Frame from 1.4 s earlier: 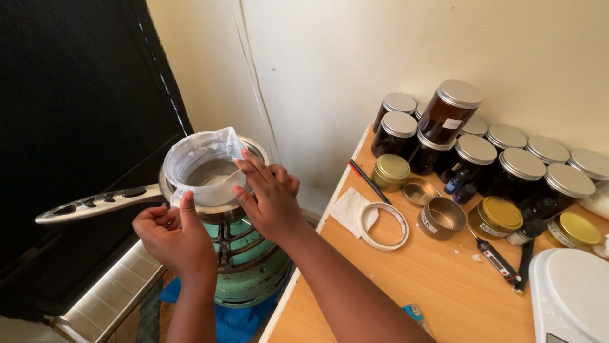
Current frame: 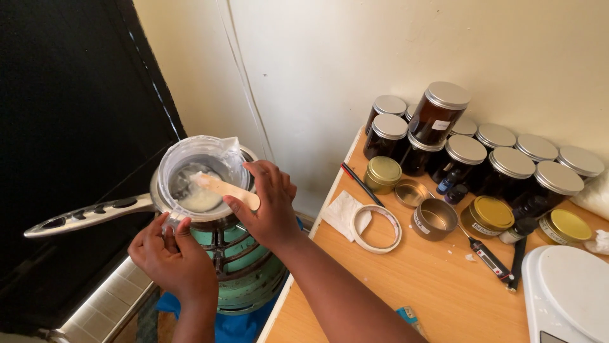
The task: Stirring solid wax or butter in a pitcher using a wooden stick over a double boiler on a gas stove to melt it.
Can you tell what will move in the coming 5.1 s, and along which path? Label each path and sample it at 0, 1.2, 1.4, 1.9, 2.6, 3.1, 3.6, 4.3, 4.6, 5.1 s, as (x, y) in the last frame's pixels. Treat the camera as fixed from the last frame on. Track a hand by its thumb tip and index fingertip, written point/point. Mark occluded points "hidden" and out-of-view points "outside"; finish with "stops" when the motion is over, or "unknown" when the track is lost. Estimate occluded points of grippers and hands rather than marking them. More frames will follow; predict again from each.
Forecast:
flat wooden stirring stick: (228, 191) (226, 182) (225, 183) (223, 184) (218, 183) (191, 200) (194, 197) (207, 193) (209, 181) (216, 190)
left hand: (176, 224)/(167, 215) (168, 200)/(150, 208) (168, 201)/(151, 207) (171, 199)/(151, 207) (174, 220)/(161, 218) (166, 221)/(153, 219) (169, 216)/(156, 216) (182, 217)/(167, 221) (185, 222)/(168, 220) (190, 221)/(172, 217)
right hand: (228, 199)/(244, 167) (230, 191)/(230, 169) (230, 191)/(231, 167) (231, 191)/(232, 167) (225, 205)/(239, 163) (219, 207)/(227, 164) (225, 198)/(227, 162) (216, 221)/(230, 167) (220, 209)/(212, 196) (233, 189)/(224, 179)

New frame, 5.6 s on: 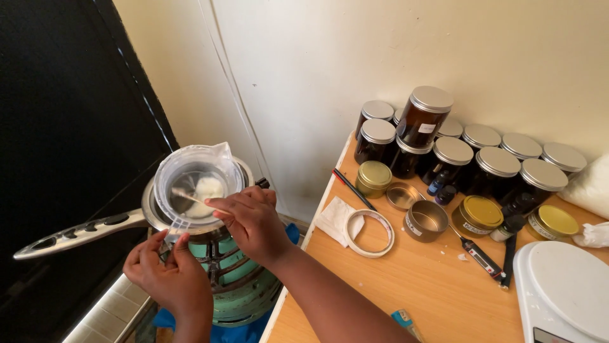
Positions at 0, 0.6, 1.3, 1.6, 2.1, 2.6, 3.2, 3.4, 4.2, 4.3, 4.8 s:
flat wooden stirring stick: (198, 200) (216, 206) (216, 206) (217, 205) (226, 196) (221, 209) (216, 210) (213, 199) (215, 211) (217, 201) (216, 200)
left hand: (177, 239)/(167, 233) (62, 292)/(101, 271) (185, 256)/(154, 255) (184, 254)/(163, 244) (177, 240)/(162, 230) (171, 242)/(161, 220) stops
right hand: (219, 214)/(207, 204) (227, 206)/(218, 199) (229, 205)/(219, 199) (229, 205)/(220, 198) (245, 193)/(236, 185) (231, 202)/(223, 201) (228, 204)/(219, 201) (228, 211)/(210, 207) (231, 205)/(223, 201) (228, 206)/(222, 200) (226, 207)/(220, 200)

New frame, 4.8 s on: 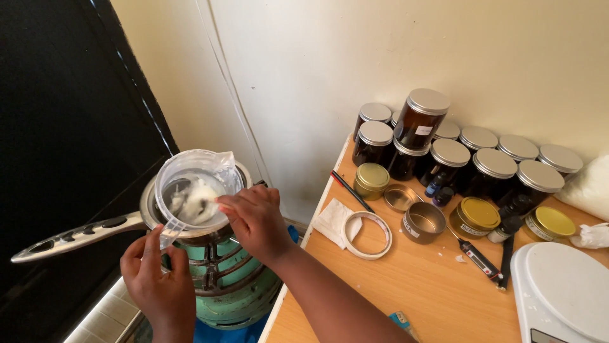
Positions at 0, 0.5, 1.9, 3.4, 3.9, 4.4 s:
flat wooden stirring stick: (213, 202) (213, 212) (201, 193) (196, 194) (202, 197) (211, 194)
right hand: (224, 209)/(218, 202) (226, 208)/(220, 203) (223, 214)/(207, 205) (223, 215)/(203, 205) (220, 211)/(210, 200) (222, 207)/(216, 196)

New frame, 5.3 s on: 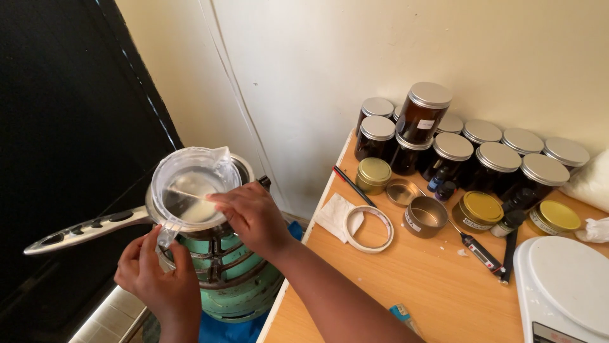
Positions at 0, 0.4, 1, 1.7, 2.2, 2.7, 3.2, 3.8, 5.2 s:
flat wooden stirring stick: (194, 196) (220, 200) (215, 188) (218, 188) (219, 187) (220, 188) (219, 187) (220, 187) (211, 207)
left hand: (171, 245)/(158, 228) (175, 232)/(153, 224) (165, 224)/(148, 230) (171, 218)/(155, 224) (174, 219)/(136, 244) (173, 219)/(138, 244) (173, 220)/(140, 243) (173, 222)/(142, 243) (172, 245)/(164, 230)
right hand: (220, 207)/(208, 196) (232, 197)/(219, 183) (229, 200)/(218, 181) (234, 196)/(223, 181) (235, 196)/(224, 181) (235, 196)/(225, 181) (234, 196)/(224, 180) (234, 196)/(224, 180) (225, 206)/(217, 201)

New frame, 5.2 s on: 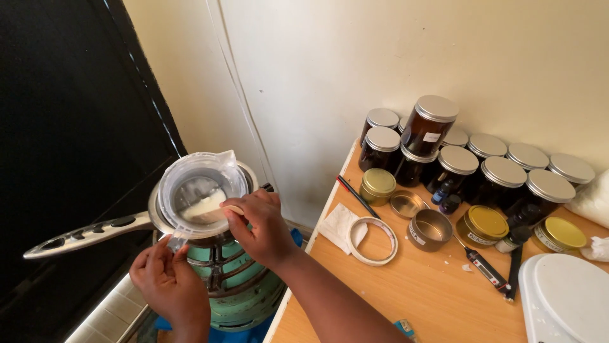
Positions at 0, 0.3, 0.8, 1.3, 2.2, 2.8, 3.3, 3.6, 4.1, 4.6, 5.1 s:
flat wooden stirring stick: (216, 214) (220, 195) (223, 198) (225, 206) (213, 213) (217, 213) (247, 190) (253, 188) (286, 166) (264, 152) (255, 177)
left hand: (174, 252)/(167, 236) (172, 254)/(168, 237) (174, 254)/(169, 237) (173, 253)/(169, 236) (175, 255)/(171, 236) (173, 253)/(170, 236) (173, 252)/(168, 235) (178, 248)/(165, 237) (190, 244)/(179, 236) (185, 241)/(173, 237) (182, 245)/(173, 242)
right hand: (229, 214)/(222, 208) (228, 216)/(213, 207) (232, 210)/(222, 199) (237, 209)/(230, 202) (227, 216)/(219, 209) (232, 213)/(223, 207) (276, 181)/(266, 174) (285, 179)/(277, 175) (316, 147)/(306, 149) (306, 135)/(288, 135) (274, 170)/(271, 174)

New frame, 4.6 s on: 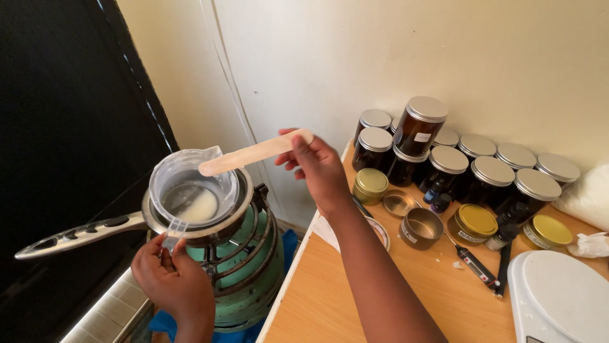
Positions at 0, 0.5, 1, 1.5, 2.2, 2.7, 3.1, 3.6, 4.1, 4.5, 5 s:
flat wooden stirring stick: (256, 152) (247, 178) (283, 155) (261, 161) (245, 183) (241, 189) (231, 185) (236, 175) (235, 192) (224, 178) (229, 183)
left hand: (178, 241)/(165, 237) (174, 246)/(165, 243) (179, 242)/(168, 236) (182, 242)/(171, 238) (185, 244)/(169, 239) (185, 247)/(170, 239) (170, 241)/(153, 240) (170, 265)/(161, 243) (176, 263)/(168, 242) stops
right hand: (297, 136)/(279, 136) (266, 171)/(263, 174) (309, 141)/(300, 140) (278, 159)/(265, 155) (253, 177)/(243, 176) (250, 181)/(239, 182) (236, 179)/(236, 168) (246, 172)/(241, 168) (245, 182)/(238, 187) (242, 181)/(219, 176) (244, 179)/(229, 182)

